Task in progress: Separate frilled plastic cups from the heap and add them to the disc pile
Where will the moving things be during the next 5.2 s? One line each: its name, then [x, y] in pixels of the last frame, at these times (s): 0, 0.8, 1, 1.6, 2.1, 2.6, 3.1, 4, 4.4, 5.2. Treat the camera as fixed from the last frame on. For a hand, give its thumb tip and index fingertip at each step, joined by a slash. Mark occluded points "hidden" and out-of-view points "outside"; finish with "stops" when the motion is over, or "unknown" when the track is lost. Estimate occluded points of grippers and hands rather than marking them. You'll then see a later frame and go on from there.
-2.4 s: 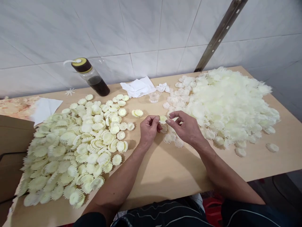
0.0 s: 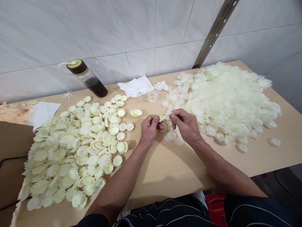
right hand: [170, 114]/[171, 117] [178, 115]/[175, 112] [168, 119]/[170, 117] [167, 119]/[167, 123] [169, 117]/[169, 125] [167, 119]/[167, 118] [166, 119]/[166, 119] [183, 110]/[181, 112] [179, 117]/[177, 115] [166, 119]/[168, 121]

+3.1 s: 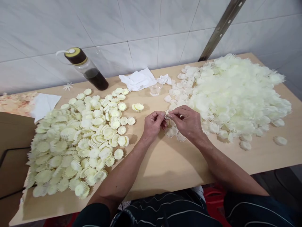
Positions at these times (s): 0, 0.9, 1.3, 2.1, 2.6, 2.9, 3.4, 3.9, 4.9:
right hand: [169, 114]/[169, 114] [188, 104]/[186, 106] [183, 112]/[180, 110] [169, 114]/[170, 116] [171, 111]/[171, 109] [169, 114]/[171, 118] [173, 112]/[174, 120] [174, 113]/[171, 117] [170, 113]/[170, 115]

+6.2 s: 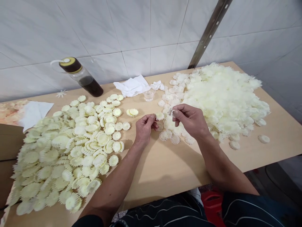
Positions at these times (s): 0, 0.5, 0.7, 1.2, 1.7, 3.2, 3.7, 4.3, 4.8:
left hand: [157, 114]/[157, 118] [161, 117]/[161, 121] [162, 118]/[162, 122] [162, 117]/[162, 120] [164, 118]/[162, 119] [166, 121]/[164, 118] [165, 121]/[163, 118] [165, 121]/[163, 119] [164, 121]/[162, 121]
right hand: [174, 111]/[173, 113] [164, 118]/[166, 117] [165, 118]/[167, 121] [169, 116]/[168, 121] [166, 118]/[167, 123] [167, 116]/[172, 124] [166, 118]/[170, 125] [167, 117]/[169, 124] [166, 117]/[167, 115]

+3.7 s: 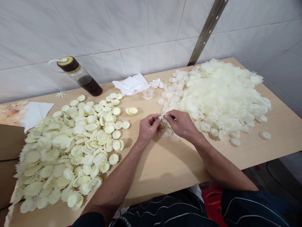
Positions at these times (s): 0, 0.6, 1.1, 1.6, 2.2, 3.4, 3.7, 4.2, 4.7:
right hand: [165, 115]/[170, 123] [166, 115]/[168, 122] [165, 115]/[166, 113] [163, 115]/[162, 117] [170, 108]/[171, 112] [165, 115]/[166, 118] [168, 114]/[169, 120] [165, 116]/[164, 118] [164, 117]/[166, 114]

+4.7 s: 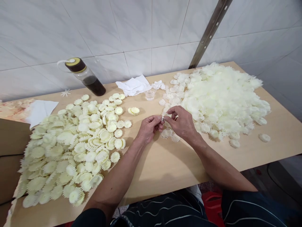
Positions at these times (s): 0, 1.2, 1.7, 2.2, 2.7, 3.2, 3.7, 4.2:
right hand: [165, 117]/[167, 114] [164, 116]/[164, 118] [166, 116]/[163, 117] [166, 116]/[167, 114] [165, 116]/[163, 118] [165, 115]/[163, 117] [165, 116]/[163, 119] [168, 113]/[167, 117]

